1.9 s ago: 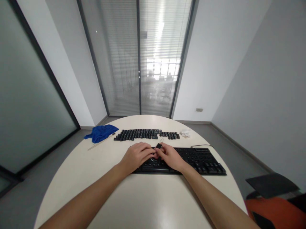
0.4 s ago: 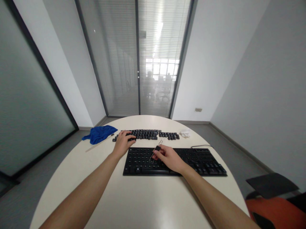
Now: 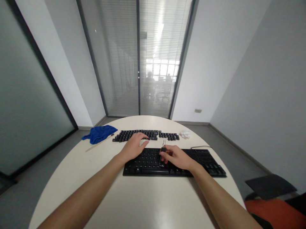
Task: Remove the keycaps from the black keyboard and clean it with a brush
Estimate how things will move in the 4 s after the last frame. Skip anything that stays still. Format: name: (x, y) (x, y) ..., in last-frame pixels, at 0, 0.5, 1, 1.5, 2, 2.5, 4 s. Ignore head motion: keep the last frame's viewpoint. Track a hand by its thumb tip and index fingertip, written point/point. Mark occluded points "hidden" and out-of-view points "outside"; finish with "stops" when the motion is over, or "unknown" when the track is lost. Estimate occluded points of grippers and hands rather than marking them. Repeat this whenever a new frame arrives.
black keycap: hidden hidden hidden hidden hidden (155, 157) (153, 148)
left hand: (148, 141)/(148, 139) (156, 158)/(159, 150) (152, 157)/(157, 153) (155, 164)/(157, 158) (156, 165)/(158, 158) (156, 161)/(156, 157) (154, 150)/(156, 148)
right hand: (160, 153)/(162, 157) (160, 159)/(163, 164) (158, 159)/(158, 161) (159, 155)/(160, 160) (159, 153)/(161, 160) (159, 149)/(158, 155) (160, 146)/(161, 150)

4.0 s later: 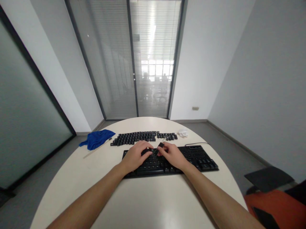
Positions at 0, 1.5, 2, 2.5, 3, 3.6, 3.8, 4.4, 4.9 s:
wire keycap puller: (161, 146) (160, 145) (159, 145) (158, 152) (159, 153) (157, 155) (158, 153) (158, 152) (160, 153)
black keycap: (150, 150) (142, 140) hidden hidden hidden hidden hidden hidden hidden
left hand: (151, 151)/(154, 149) (144, 143)/(145, 140) (158, 153)/(158, 156) (157, 149)/(157, 151) (161, 153)/(160, 155) (159, 157)/(163, 157) (161, 156)/(163, 155) (163, 156)/(165, 151) (165, 158)/(167, 156)
right hand: (157, 148)/(159, 151) (156, 147)/(158, 152) (158, 147)/(162, 154) (157, 158)/(160, 159) (164, 151)/(165, 154) stops

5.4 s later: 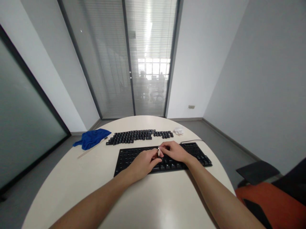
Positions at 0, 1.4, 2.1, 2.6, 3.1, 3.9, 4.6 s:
wire keycap puller: (159, 153) (145, 152) (142, 151) (141, 151) (139, 150) (128, 151) (129, 150)
black keycap: hidden hidden (151, 153) (150, 152) (150, 149) (134, 141) (134, 140)
left hand: (161, 159)/(164, 158) (150, 154)/(151, 153) (147, 151)/(149, 150) (148, 152)/(151, 150) (144, 148)/(145, 149) (132, 149)/(132, 151) (132, 149)/(132, 151)
right hand: (160, 148)/(160, 153) (154, 162)/(155, 159) (152, 156)/(150, 152) (151, 155)/(148, 151) (150, 150)/(149, 148) (136, 142)/(134, 141) (135, 140)/(134, 140)

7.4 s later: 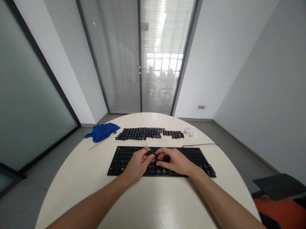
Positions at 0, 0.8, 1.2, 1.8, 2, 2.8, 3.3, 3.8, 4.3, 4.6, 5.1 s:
wire keycap puller: (150, 153) (146, 150) (146, 151) (146, 150) (147, 150) (147, 150) (150, 155) (155, 158) (153, 155) (149, 152) (149, 152)
black keycap: (157, 161) (160, 147) (155, 144) (147, 139) (147, 139) (147, 138) hidden hidden hidden hidden hidden
left hand: (155, 154)/(154, 156) (151, 152)/(148, 155) (150, 153)/(148, 155) (150, 153)/(148, 156) (150, 153)/(148, 156) (152, 153)/(149, 156) (155, 158)/(156, 158) (157, 161)/(157, 163) (156, 158)/(157, 159) (156, 154)/(154, 154) (155, 154)/(152, 155)
right hand: (158, 164)/(155, 155) (161, 148)/(160, 148) (156, 146)/(154, 145) (150, 141)/(146, 138) (151, 141)/(147, 137) (150, 138)/(147, 136) (164, 164)/(158, 153) (163, 175)/(156, 160) (161, 170)/(158, 164) (160, 167)/(157, 160) (156, 167)/(153, 165)

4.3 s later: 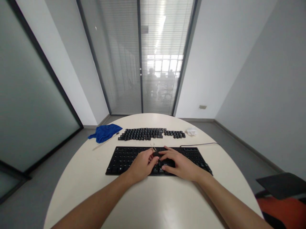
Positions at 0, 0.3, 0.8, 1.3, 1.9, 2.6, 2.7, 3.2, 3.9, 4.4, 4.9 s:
wire keycap puller: (155, 154) (151, 151) (151, 151) (149, 150) (149, 151) (150, 150) (150, 150) (150, 150) (153, 152) (149, 153) (152, 157)
black keyboard: (159, 161) (159, 161) (159, 161) (159, 161) (159, 161) (159, 161) (159, 161) (159, 161) (155, 162) (150, 161) (151, 162)
black keycap: hidden hidden (157, 162) (161, 150) (155, 140) (151, 138) (151, 138) (152, 139) hidden hidden hidden
left hand: (158, 156)/(159, 157) (158, 153)/(156, 153) (157, 153)/(154, 154) (154, 153)/(153, 155) (153, 152)/(151, 155) (153, 152)/(152, 155) (154, 153)/(152, 155) (154, 152)/(152, 155) (157, 156)/(156, 157) (156, 160)/(154, 157) (160, 165)/(156, 160)
right hand: (164, 168)/(160, 162) (162, 165)/(159, 158) (159, 165)/(155, 163) (163, 151)/(161, 150) (157, 141)/(155, 140) (154, 140)/(151, 136) (155, 140)/(151, 136) (160, 143)/(156, 140) (167, 174)/(162, 158) (170, 177)/(161, 157) (172, 179)/(163, 158)

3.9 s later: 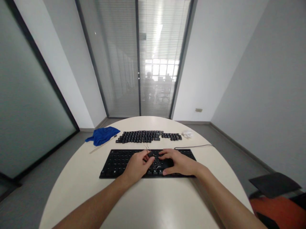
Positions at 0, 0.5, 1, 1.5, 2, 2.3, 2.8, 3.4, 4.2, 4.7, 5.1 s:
wire keycap puller: (150, 154) (146, 155) (149, 158) (154, 157) (162, 159) (163, 157) (168, 161) (163, 158) (160, 156) (155, 159) (154, 158)
left hand: (154, 157)/(154, 159) (153, 162)/(151, 158) (157, 167)/(153, 161) (161, 167)/(158, 162) (167, 167)/(165, 163) (166, 165)/(167, 159) (171, 167)/(172, 163) (166, 165)/(165, 163) (163, 164)/(163, 162) (160, 167)/(159, 165) (159, 166)/(158, 163)
right hand: (164, 175)/(159, 159) (166, 178)/(158, 158) (168, 179)/(160, 159) (169, 179)/(160, 159) (169, 178)/(161, 161) (169, 178)/(161, 162) (170, 179)/(162, 162) (170, 179)/(161, 161) (168, 180)/(160, 163) (168, 180)/(160, 161) (164, 173)/(160, 167)

